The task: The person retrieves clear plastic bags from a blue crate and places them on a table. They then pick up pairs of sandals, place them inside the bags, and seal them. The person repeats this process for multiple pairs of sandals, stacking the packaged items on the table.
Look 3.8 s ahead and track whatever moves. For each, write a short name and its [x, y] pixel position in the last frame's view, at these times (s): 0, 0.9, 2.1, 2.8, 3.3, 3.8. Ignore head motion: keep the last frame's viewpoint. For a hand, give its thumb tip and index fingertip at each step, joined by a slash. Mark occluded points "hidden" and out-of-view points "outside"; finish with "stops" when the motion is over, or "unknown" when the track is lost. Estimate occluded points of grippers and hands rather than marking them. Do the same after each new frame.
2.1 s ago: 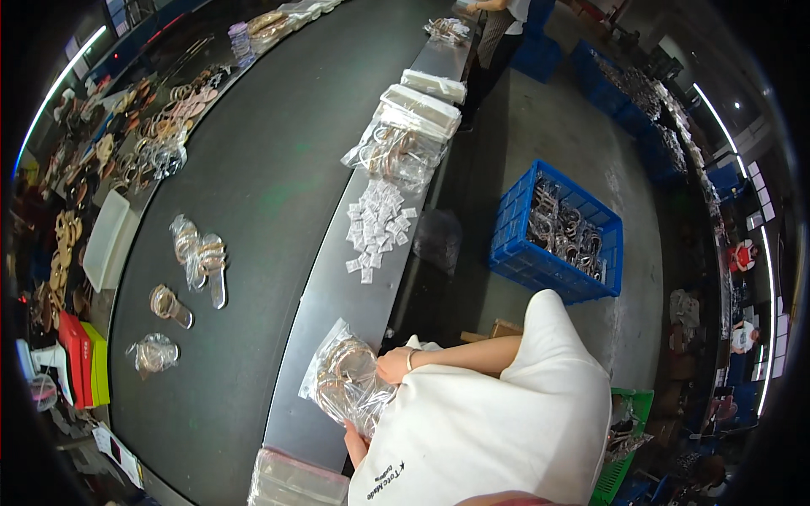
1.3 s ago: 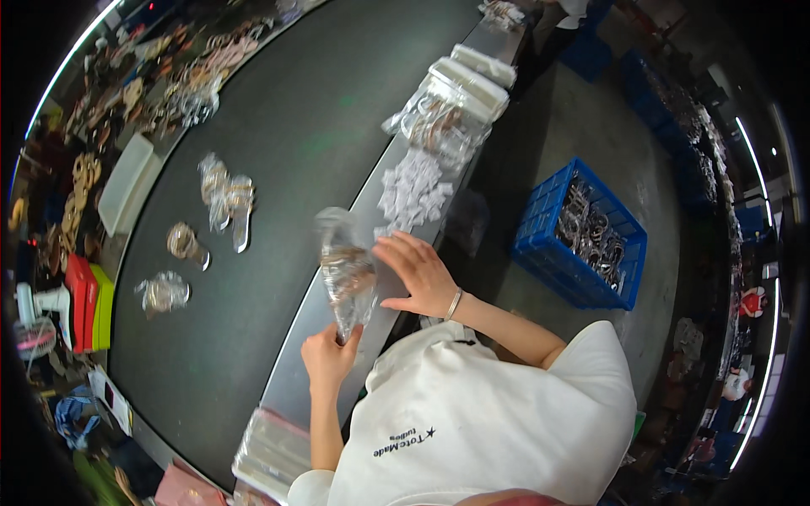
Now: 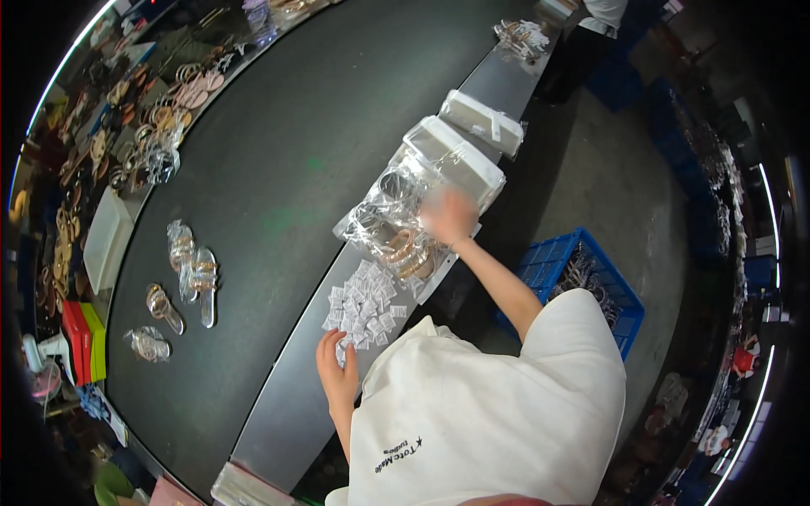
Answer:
plastic-wrapped sandal: [148, 343] [148, 343] [148, 343] [210, 358] [290, 422] [262, 458]
silver strappy sandal: [163, 307] [163, 307] [163, 307] [191, 258] [252, 400] [233, 443]
left hand: [350, 347]/[344, 336] [332, 389]/[329, 383] [199, 345]/[188, 336] [213, 394]/[204, 394] [268, 441]/[249, 441] [253, 490]/[242, 488]
right hand: [425, 215]/[440, 191] [376, 227]/[382, 200] [286, 360]/[288, 358] [198, 289]/[205, 270] [263, 410]/[267, 409] [256, 473]/[248, 460]

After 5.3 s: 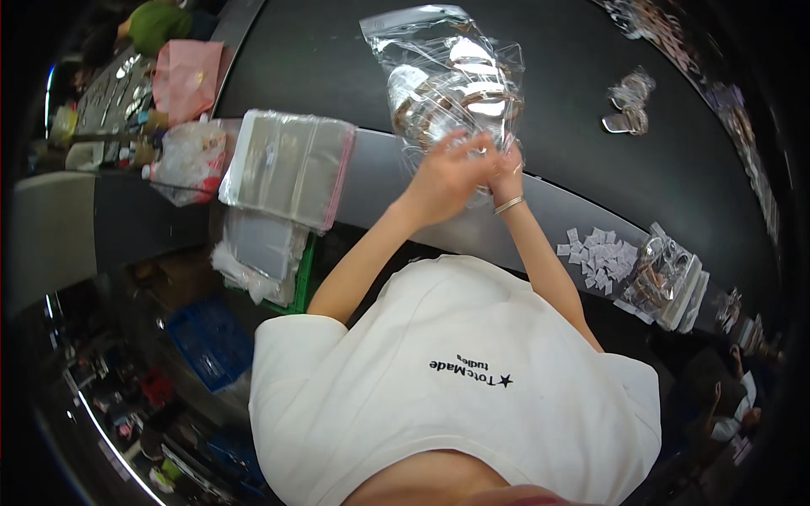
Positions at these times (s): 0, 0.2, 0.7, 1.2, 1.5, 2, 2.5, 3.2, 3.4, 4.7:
plastic-wrapped sandal: [424, 111] [508, 85] [575, 92] [512, 168] [511, 157] [506, 162] [528, 159] [473, 263] [488, 262] [630, 204]
silver strappy sandal: [485, 95] [577, 97] [609, 123] [541, 185] [544, 177] [538, 176] [556, 181] [509, 271] [528, 269] [650, 226]
clear plastic bag: [443, 91] [522, 70] [560, 88] [506, 163] [506, 160] [507, 165] [520, 161] [479, 261] [489, 258] [604, 189]
left hand: [456, 153]/[467, 139] [474, 144]/[471, 127] [512, 231]/[522, 219] [478, 206]/[483, 198] [460, 205]/[465, 207] [450, 205]/[456, 209] [451, 210]/[468, 204] [391, 264]/[389, 276] [415, 251]/[411, 255] [566, 236]/[564, 236]
right hand: [484, 137]/[485, 135] [546, 135]/[545, 137] [567, 140]/[568, 139] [505, 208]/[528, 187] [488, 211]/[496, 203] [460, 241]/[464, 235] [535, 253]/[531, 235] [538, 293]/[531, 297] [543, 278]/[534, 286] [605, 261]/[605, 249]

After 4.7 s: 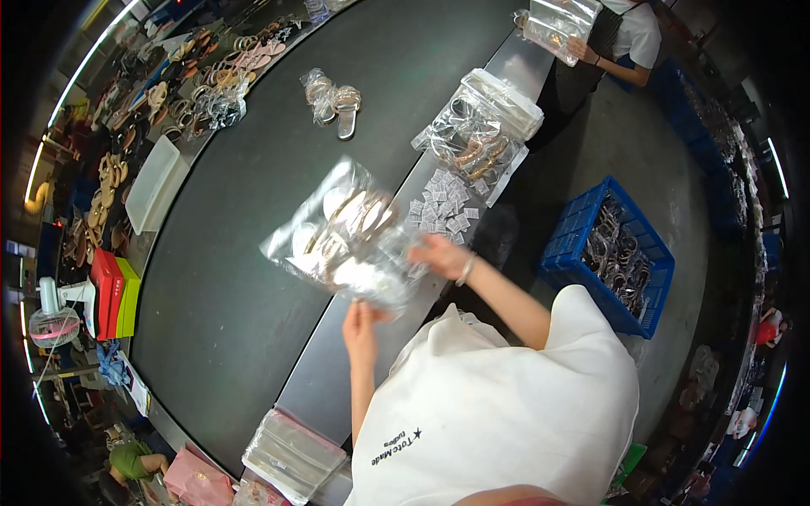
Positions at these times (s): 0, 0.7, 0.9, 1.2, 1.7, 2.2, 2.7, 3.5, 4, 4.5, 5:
plastic-wrapped sandal: [319, 95] [319, 95] [319, 95] [319, 95] [319, 79] [252, 121] [252, 121] [238, 193] [303, 346] [294, 401] [298, 435]
silver strappy sandal: [347, 110] [347, 110] [347, 110] [347, 110] [347, 110] [307, 143] [348, 263] [358, 260] [370, 255] [310, 296] [293, 406]
clear plastic bag: [344, 238] [471, 144] [472, 133] stops
small white desiccant packet: hidden hidden hidden [444, 183] [350, 103] [301, 168] [354, 289] [265, 210] [392, 277] hidden hidden
left hand: [370, 309]/[375, 304] [373, 339]/[370, 333] [379, 321]/[376, 315] [369, 310]/[367, 307] [340, 302]/[342, 301] [339, 304]/[340, 302] [341, 327]/[339, 322] [318, 325]/[329, 315] [334, 345]/[329, 343] [320, 399]/[315, 394] [299, 437]/[294, 436]
right hand: [414, 252]/[406, 243] [514, 145]/[526, 133] [454, 179]/[456, 169] [443, 185]/[447, 176] [341, 106]/[348, 105] [299, 165]/[303, 162] [350, 282]/[354, 278] [263, 202]/[264, 202] [388, 275]/[396, 266] [321, 318]/[319, 312] [310, 409]/[305, 395]

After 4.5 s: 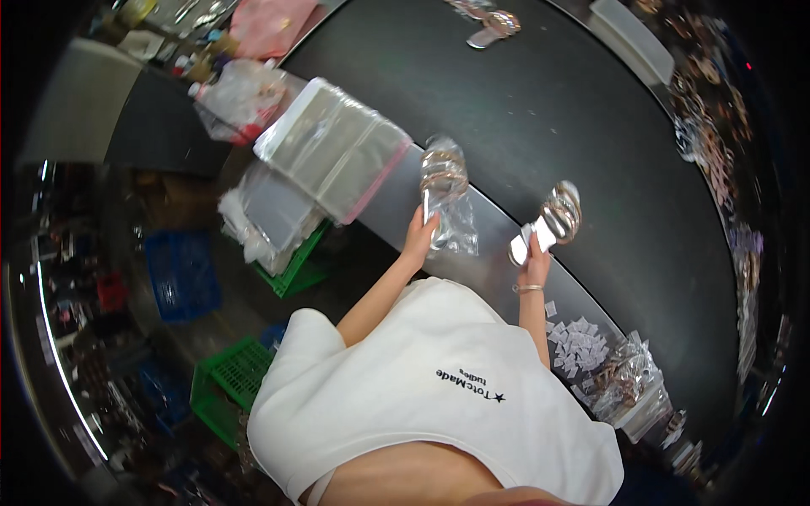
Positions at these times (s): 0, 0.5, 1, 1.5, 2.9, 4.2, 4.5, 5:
plastic-wrapped sandal: [443, 187] [387, 177] [366, 197] [451, 181] [516, 208] [517, 212] [517, 212] [500, 224]
silver strappy sandal: [548, 221] [418, 170] [396, 187] [478, 181] [550, 232] [548, 238] [548, 238] [528, 255]
clear plastic bag: hidden [323, 147] [350, 154] [454, 177] [525, 216] [521, 229] [520, 225] [504, 233]
left hand: [438, 215]/[438, 203] [366, 163]/[366, 156] [356, 156]/[359, 152] [470, 223]/[483, 221] [488, 250]/[492, 244] [439, 243]/[446, 244] [457, 252]/[468, 252] [468, 245]/[464, 242]
right hand: [530, 234]/[532, 228] [425, 200]/[436, 190] [400, 207]/[406, 209] [475, 216]/[478, 210] [517, 256]/[545, 247] [513, 409]/[513, 402] [530, 302]/[526, 292] [516, 302]/[514, 291]

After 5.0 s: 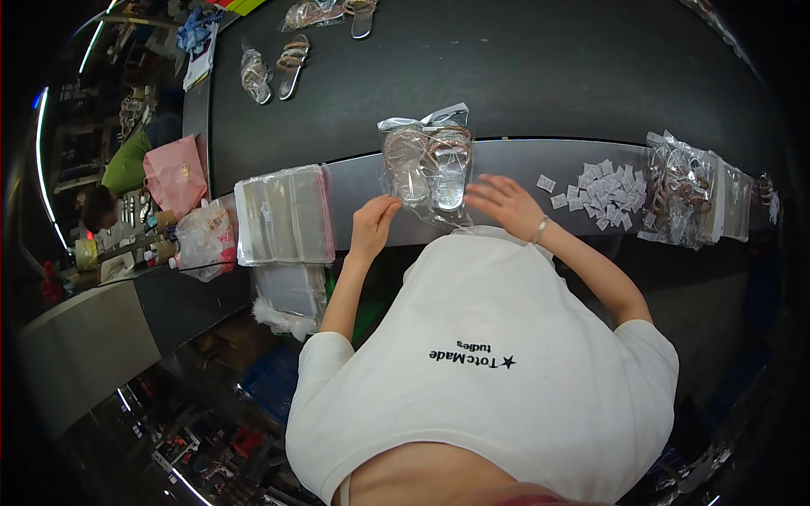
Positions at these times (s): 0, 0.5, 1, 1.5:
plastic-wrapped sandal: [406, 164] [425, 189] [455, 138] [695, 229]
silver strappy sandal: [449, 164] [476, 180] [495, 163] [694, 241]
clear plastic bag: [428, 164] [448, 185] [466, 151] [698, 230]
left hand: [397, 204]/[396, 203] [392, 215]/[398, 219] [463, 169]/[453, 176] [531, 145]/[533, 120]
right hand: [492, 208]/[479, 201] [511, 196]/[510, 197] [520, 175]/[548, 139] [718, 210]/[713, 208]

